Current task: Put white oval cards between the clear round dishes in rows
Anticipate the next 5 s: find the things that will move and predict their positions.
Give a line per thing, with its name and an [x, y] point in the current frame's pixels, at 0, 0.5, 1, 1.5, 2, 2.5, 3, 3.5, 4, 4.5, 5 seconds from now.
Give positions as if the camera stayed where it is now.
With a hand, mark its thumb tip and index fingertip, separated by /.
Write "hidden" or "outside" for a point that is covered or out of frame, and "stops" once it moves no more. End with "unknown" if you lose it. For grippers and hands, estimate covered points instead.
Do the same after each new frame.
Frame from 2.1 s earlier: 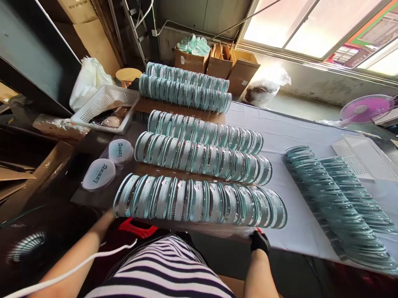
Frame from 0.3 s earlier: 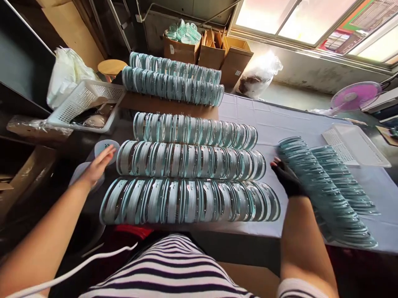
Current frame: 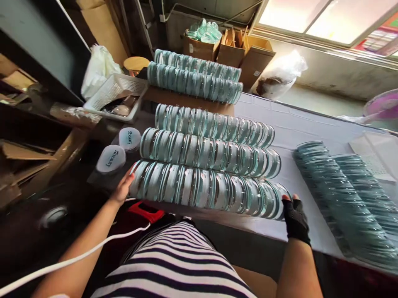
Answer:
row of clear round dishes with teal rims: [208, 190] [207, 200] stops
left hand: [133, 175]/[137, 167] [136, 168]/[142, 159] [139, 165]/[144, 157] [139, 165]/[142, 156] [151, 173]/[154, 167] [150, 170]/[154, 166] [166, 181]/[169, 171] [167, 180]/[170, 170] [165, 180]/[169, 171] [166, 180]/[169, 170] [171, 184]/[174, 171]

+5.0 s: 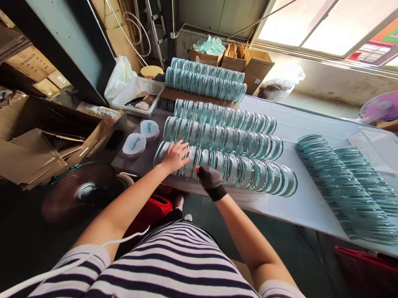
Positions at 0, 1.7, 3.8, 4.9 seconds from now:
left hand: [191, 158]/[193, 148] [212, 170]/[215, 155] [238, 179]/[241, 162] [253, 182]/[253, 165]

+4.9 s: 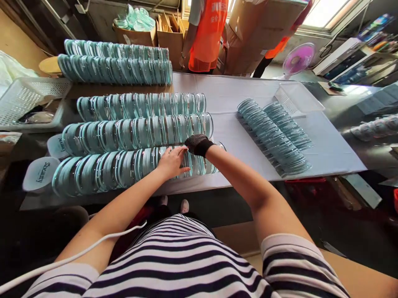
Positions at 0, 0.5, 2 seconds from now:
left hand: [189, 168]/[187, 149] [190, 167]/[188, 150] [215, 167]/[214, 150]
right hand: [189, 150]/[189, 149] [198, 174]/[197, 173] [213, 147]/[212, 143]

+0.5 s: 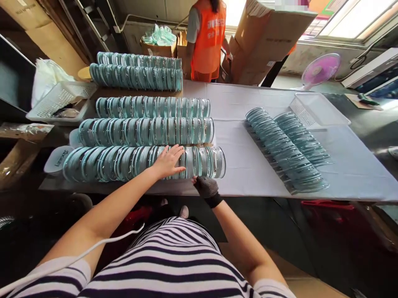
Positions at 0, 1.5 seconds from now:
left hand: [186, 167]/[186, 150] [212, 170]/[212, 153]
right hand: [194, 176]/[194, 174] [212, 150]/[212, 146]

